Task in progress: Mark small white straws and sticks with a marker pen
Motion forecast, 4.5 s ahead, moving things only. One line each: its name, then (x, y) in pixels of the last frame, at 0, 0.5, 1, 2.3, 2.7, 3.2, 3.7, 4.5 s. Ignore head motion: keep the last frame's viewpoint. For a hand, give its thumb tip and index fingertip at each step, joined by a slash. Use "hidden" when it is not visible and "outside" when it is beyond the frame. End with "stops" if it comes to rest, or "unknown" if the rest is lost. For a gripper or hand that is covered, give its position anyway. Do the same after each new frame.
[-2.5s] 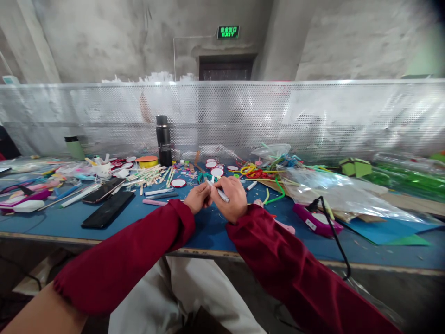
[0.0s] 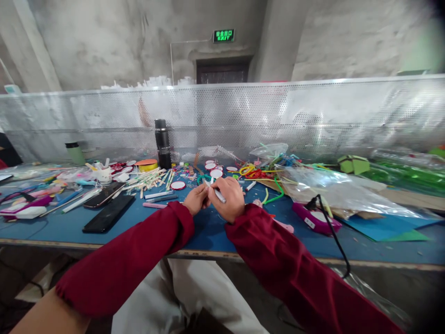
white marker pen: (216, 193) (216, 193) (217, 193) (210, 196) (208, 188) (209, 195) stops
small white stick: (206, 186) (206, 186) (206, 186) hidden (195, 188) (194, 195) (192, 196) (192, 199)
left hand: (212, 185)/(210, 194) (212, 185)/(210, 194) (212, 185)/(210, 195) (209, 189)/(204, 197) (204, 186)/(199, 195) (204, 196)/(200, 204) (203, 198)/(199, 203) (203, 201)/(198, 205)
right hand: (210, 188)/(212, 193) (211, 187)/(212, 193) (211, 187)/(213, 193) (204, 191)/(206, 194) (200, 184)/(202, 187) (201, 192)/(203, 195) (200, 195)/(201, 197) (200, 195)/(201, 199)

